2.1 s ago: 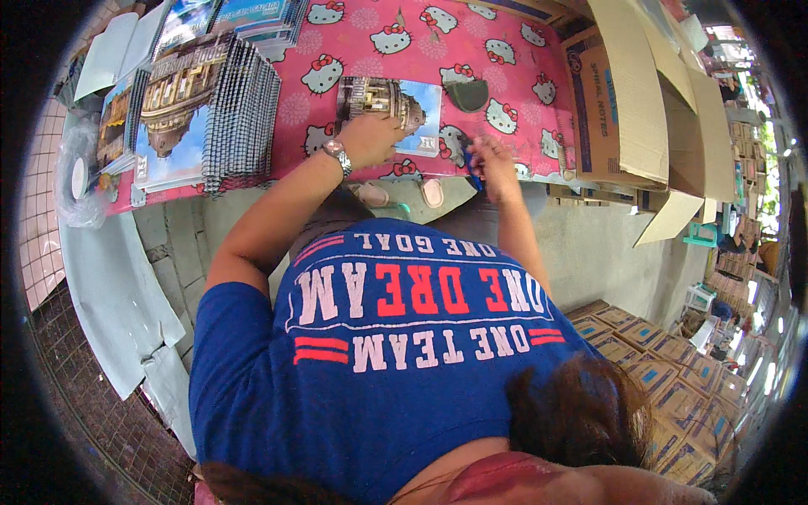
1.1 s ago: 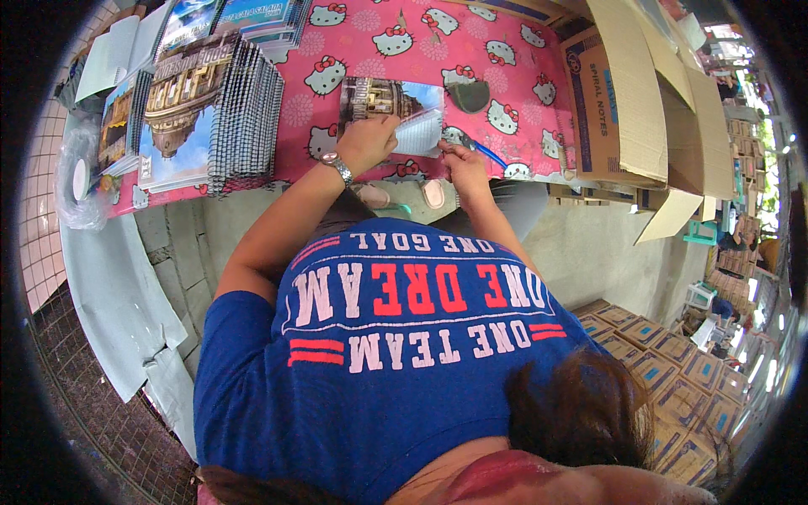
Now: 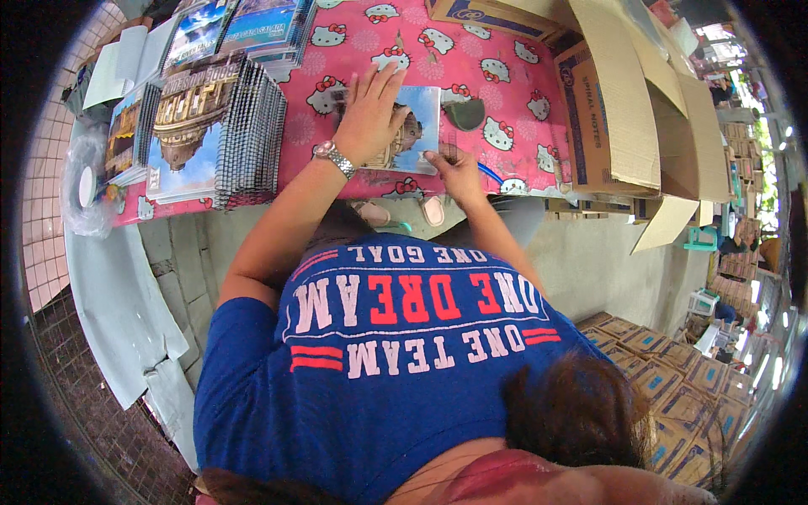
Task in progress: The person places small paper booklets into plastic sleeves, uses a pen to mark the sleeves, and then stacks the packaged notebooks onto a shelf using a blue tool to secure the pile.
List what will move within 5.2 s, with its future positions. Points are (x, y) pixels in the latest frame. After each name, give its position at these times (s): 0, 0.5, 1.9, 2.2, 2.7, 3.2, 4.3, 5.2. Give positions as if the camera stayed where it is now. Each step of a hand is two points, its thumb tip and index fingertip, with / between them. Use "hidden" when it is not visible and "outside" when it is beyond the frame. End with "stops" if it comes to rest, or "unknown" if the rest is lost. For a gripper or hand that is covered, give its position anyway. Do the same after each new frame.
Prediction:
spiral notebook with domed building cover: (394, 129) (381, 128) (381, 126) (379, 129) (385, 126) (402, 135) (403, 133) (416, 147)
dark green flat stone: (465, 114) (465, 114) (465, 114) (465, 114) (460, 114) (473, 160) (447, 143) (416, 118)
left hand: (405, 111)/(404, 88) (412, 136)/(419, 123) (408, 144)/(411, 129) (411, 151)/(408, 130) (411, 156)/(410, 132) (421, 171)/(419, 147) (401, 152)/(404, 124) (386, 132)/(389, 112)
right hand: (427, 156)/(425, 156) (448, 150)/(456, 122) (446, 166)/(442, 148) (449, 159)/(443, 140) (451, 125)/(465, 107) (502, 166)/(460, 140) (463, 158)/(434, 131) (425, 133)/(415, 114)

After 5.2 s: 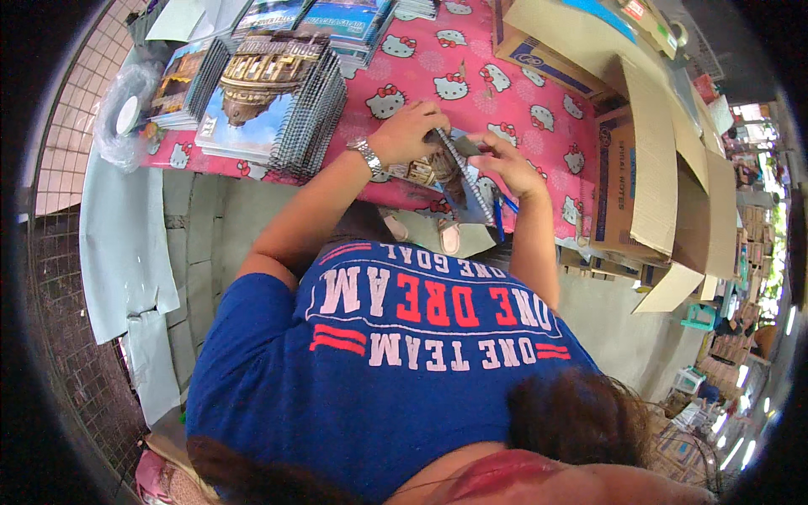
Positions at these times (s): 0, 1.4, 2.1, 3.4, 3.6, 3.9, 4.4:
spiral notebook with domed building cover: (457, 174) (459, 143) (329, 43) (259, 88) stops
spiral notebook with domed building cover: (417, 169) (417, 169) (417, 169) (435, 173) (435, 169) (430, 159) (430, 153)
dark green flat stone: (467, 146) (508, 159) stops
blue-handled cutting pliers: (500, 210) (430, 164) (508, 187) (521, 198) stops
left hand: (435, 152)/(444, 135) (415, 140)/(421, 126) (236, 67)/(222, 52) (395, 158)/(392, 141) (390, 153)/(386, 139) (392, 142)/(380, 119) (452, 174)/(459, 167)
right hand: (472, 162)/(465, 143) (425, 182)/(441, 145) (498, 196)/(512, 175) (461, 194)/(472, 181) (453, 188)/(464, 181) (442, 177)/(451, 170) (567, 163)/(569, 157)

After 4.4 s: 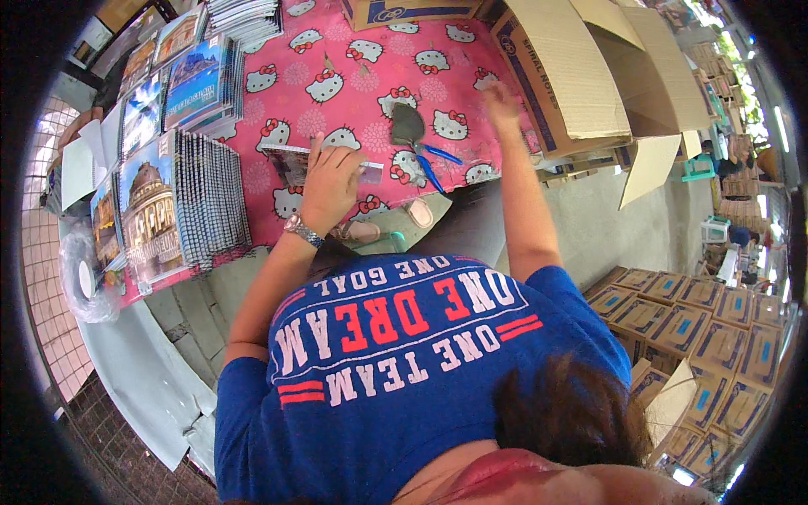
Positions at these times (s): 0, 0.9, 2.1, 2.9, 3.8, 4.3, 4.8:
dark green flat stone: (407, 125) (407, 125) (407, 125) (417, 170) (388, 167) (391, 168) (385, 156)
blue-handled cutting pliers: (429, 159) (429, 159) (431, 163) hidden (416, 187) stops
left hand: (360, 170)/(363, 160) (378, 173)/(371, 161) (361, 177)/(369, 162) (371, 190)/(361, 175) (374, 189)/(364, 166) (373, 190)/(359, 168) (343, 177)/(335, 156)
right hand: (483, 91)/(482, 84) (409, 169)/(396, 159) (430, 179)/(433, 148) (441, 163)/(393, 167) (388, 180)/(379, 168) (412, 176)/(377, 163) (391, 160)/(360, 153)

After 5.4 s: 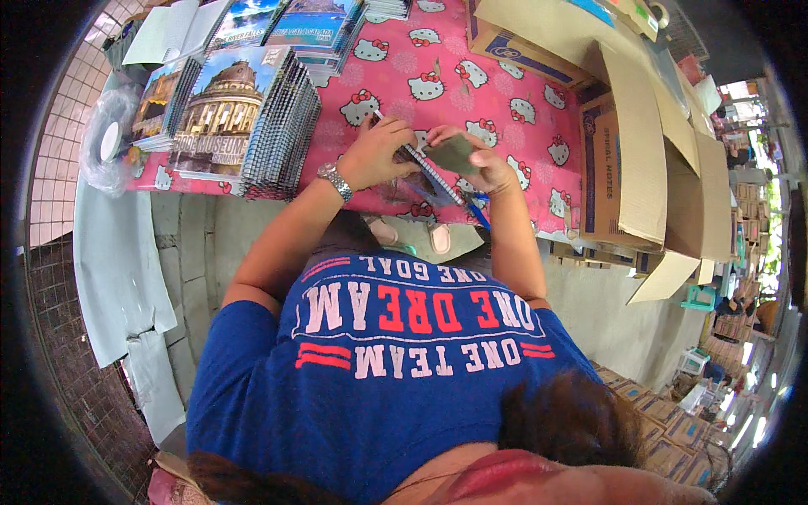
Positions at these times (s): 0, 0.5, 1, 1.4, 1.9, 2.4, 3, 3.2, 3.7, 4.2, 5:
spiral notebook with domed building cover: (418, 164) (422, 165) (415, 164) (419, 174) (420, 184) (429, 193) (417, 181) (413, 180) (425, 192) stops
dark green flat stone: (454, 154) (443, 128) (441, 120) (441, 120) (418, 155) (428, 159) (446, 125) (446, 125) (446, 125) (422, 168) (412, 152)
left hand: (409, 169)/(411, 144) (397, 148)/(398, 130) (390, 151)/(387, 132) (388, 158)/(383, 139) (391, 170)/(387, 151) (399, 177)/(398, 156) (402, 172)/(396, 154) (400, 172)/(394, 154) (399, 176)/(394, 158) (393, 178)/(394, 161) (401, 174)/(396, 150)
right hand: (471, 159)/(438, 137) (442, 130)/(427, 124) (423, 157)/(434, 149) (412, 154)/(417, 147) (423, 167)/(409, 150) (424, 168)/(416, 150) (420, 175)/(429, 168) (418, 175)/(427, 165) (419, 152)/(430, 147) (434, 188)/(414, 160) (436, 167)/(411, 143)

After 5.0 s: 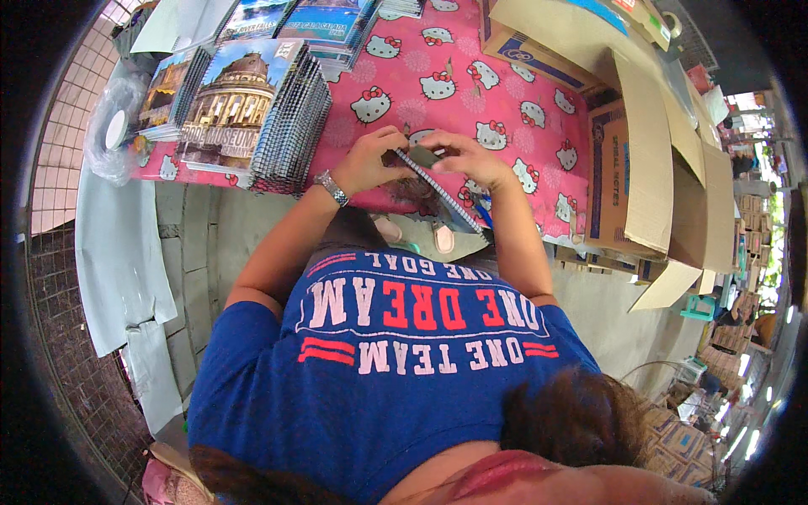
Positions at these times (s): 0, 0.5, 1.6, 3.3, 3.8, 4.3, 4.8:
spiral notebook with domed building cover: (434, 192) (438, 164) (432, 158) (433, 153) (177, 87) (239, 101) (239, 101)
dark green flat stone: (423, 155) (497, 143) stops
blue-handled cutting pliers: (484, 210) (484, 210) (484, 210) (428, 226) (478, 153) (391, 99) (387, 147)
left hand: (411, 177)/(407, 152) (394, 154)/(390, 145) (400, 155)/(400, 144) (395, 174)/(392, 166) (175, 22)/outside (191, 76)/(185, 41) unknown
right hand: (447, 172)/(422, 146) (495, 159)/(515, 140) (422, 152)/(413, 136) (415, 202)/(412, 190) (487, 141)/(468, 113) (377, 119)/(386, 97) (373, 146)/(376, 131)

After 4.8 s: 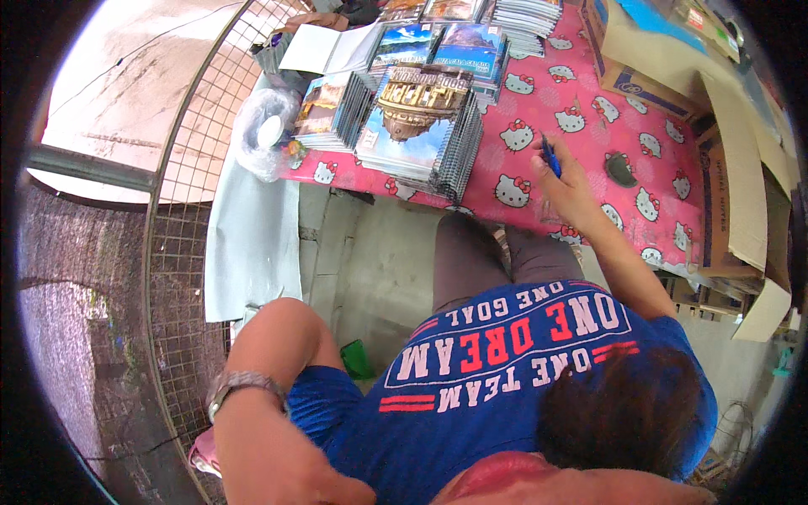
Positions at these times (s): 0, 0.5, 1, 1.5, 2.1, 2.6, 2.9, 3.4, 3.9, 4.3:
blue-handled cutting pliers: (550, 157) (475, 159) (469, 159) (459, 155) (466, 158) (469, 161) stops
left hand: outside outside/(228, 484) (427, 185)/(417, 183) (427, 175)/(421, 174) (427, 177)/(428, 177) (426, 179)/(426, 175) (424, 183)/(423, 178) (428, 185)/(428, 183) (429, 186)/(428, 185) (439, 186)/(437, 185)
right hand: (533, 160)/(533, 150) (488, 174)/(486, 146) (477, 165)/(477, 140) (469, 161)/(468, 139) (477, 159)/(472, 143) (479, 152)/(474, 141) (484, 163)/(480, 150) (484, 163)/(481, 154) (483, 159)/(482, 151) (485, 175)/(481, 152)

